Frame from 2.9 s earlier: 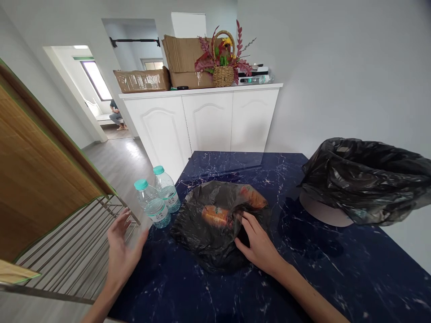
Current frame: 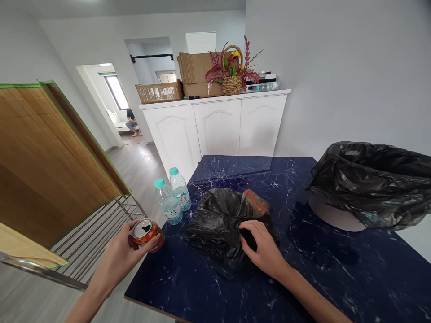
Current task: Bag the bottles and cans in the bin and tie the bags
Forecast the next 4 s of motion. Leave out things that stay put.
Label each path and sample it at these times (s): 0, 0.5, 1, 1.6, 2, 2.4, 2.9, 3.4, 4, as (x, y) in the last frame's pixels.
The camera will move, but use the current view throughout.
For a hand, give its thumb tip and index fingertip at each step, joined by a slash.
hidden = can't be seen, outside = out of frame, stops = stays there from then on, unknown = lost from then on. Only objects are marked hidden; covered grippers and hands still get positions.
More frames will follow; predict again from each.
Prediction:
orange soda can: (146, 236) (158, 229) stops
orange soda can: (255, 201) (255, 201) (255, 201) (255, 201) (255, 201) (255, 201) (255, 201) (259, 197) (246, 228)
loose black plastic bag: (224, 227) (226, 227) (225, 226) (232, 220) (233, 217) (235, 215) stops
left hand: (157, 236)/(143, 224) (166, 229)/(154, 219) (169, 254)/(167, 246) (227, 234)/(229, 226) (221, 231)/(221, 234) (222, 230)/(220, 241) (224, 231)/(221, 240) (227, 236)/(226, 228) (231, 244)/(212, 211)
right hand: (243, 238)/(237, 230) (242, 238)/(235, 233) (241, 239)/(231, 232) (242, 230)/(240, 214) (260, 218)/(259, 204) (268, 208)/(272, 201) (266, 208)/(269, 206) (267, 207)/(266, 205) (252, 217)/(249, 222)

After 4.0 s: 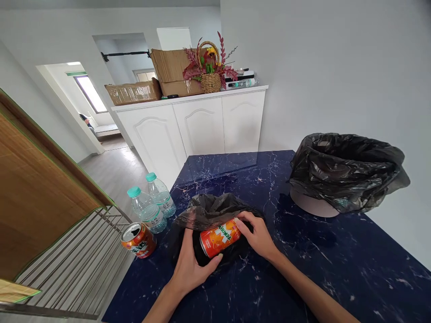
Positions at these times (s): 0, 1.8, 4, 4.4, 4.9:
orange soda can: (220, 237) hidden (119, 272) stops
loose black plastic bag: (215, 217) (213, 231) (271, 261) (274, 280) (245, 282)

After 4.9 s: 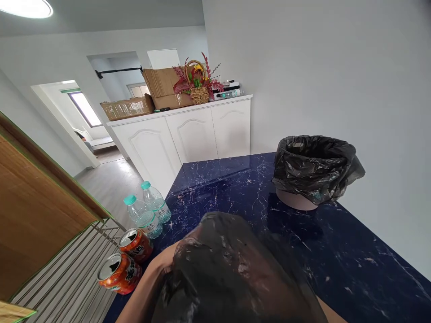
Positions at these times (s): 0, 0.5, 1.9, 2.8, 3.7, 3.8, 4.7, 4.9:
loose black plastic bag: (232, 274) (234, 264) (228, 268) (211, 249) (219, 269) (215, 271) (224, 249) (223, 249)
left hand: (203, 244)/(196, 228) (190, 221)/(194, 224) outside/(198, 288) (189, 264)/(195, 240) unknown

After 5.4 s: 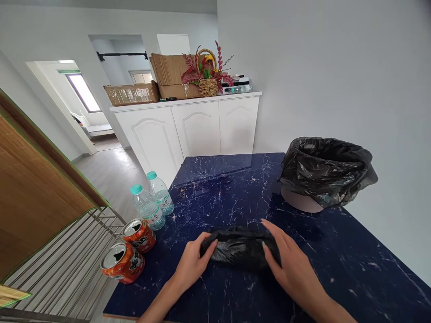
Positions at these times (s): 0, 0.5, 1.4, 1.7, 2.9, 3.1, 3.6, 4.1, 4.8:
loose black plastic bag: (239, 249) (233, 240) (235, 243) (235, 247) (351, 242) stops
left hand: (216, 241)/(216, 247) (226, 244)/(239, 232) (216, 251)/(227, 232) (207, 253)/(211, 230) (201, 258)/(203, 236) (195, 266)/(197, 241) (195, 268)/(197, 244) stops
right hand: (264, 245)/(258, 224) (238, 249)/(233, 227) (250, 239)/(249, 225) (252, 248)/(255, 247) (288, 273)/(282, 248) (286, 274)/(278, 250) (289, 277)/(281, 254) (290, 277)/(282, 256) (292, 273)/(283, 256)

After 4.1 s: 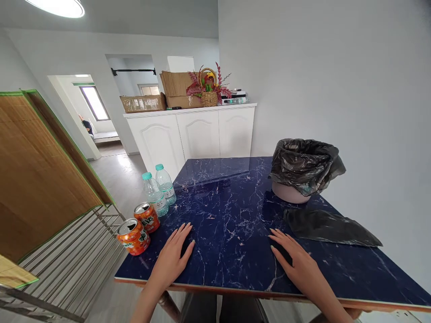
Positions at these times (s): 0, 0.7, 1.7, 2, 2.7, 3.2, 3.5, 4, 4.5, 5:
small bin with black liner: (305, 170) (305, 170) (305, 170) (305, 170) (305, 170) (305, 170) (291, 172) (264, 176) (233, 189) (234, 189)
left hand: (193, 243)/(194, 226) (193, 243)/(195, 227) (191, 239)/(196, 220) (191, 238)/(196, 219) (192, 243)/(194, 222) (193, 245)/(195, 224) (192, 245)/(194, 224) (192, 245)/(195, 224) (192, 245)/(194, 223) (178, 223)/(183, 211)
right hand: (273, 250)/(268, 236) (274, 247)/(268, 236) (269, 249)/(263, 230) (269, 250)/(261, 230) (272, 245)/(266, 231) (307, 171)/(324, 152) unknown

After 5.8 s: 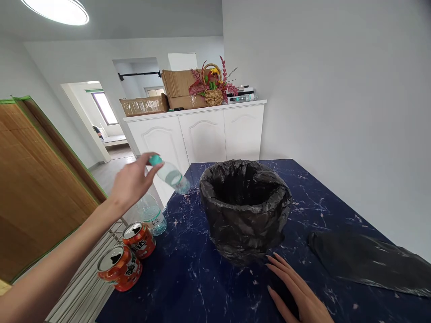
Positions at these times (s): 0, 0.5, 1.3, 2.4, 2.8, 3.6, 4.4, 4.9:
orange soda can: (139, 241) (139, 241) (139, 241) (139, 241) (139, 241) (139, 241) (141, 175) (232, 185)
clear bottle with teal cap: (171, 175) (209, 169) (225, 191) (215, 194) stops
clear bottle with teal cap: (152, 215) (152, 215) (152, 215) (144, 149) (236, 176) (233, 200) stops
left hand: (162, 164)/(157, 158) (196, 159)/(192, 143) (226, 191)/(225, 189) (129, 150)/(120, 130) (236, 168)/(234, 156) (174, 166)/(177, 161) (143, 181)/(133, 159) (223, 176)/(215, 152)

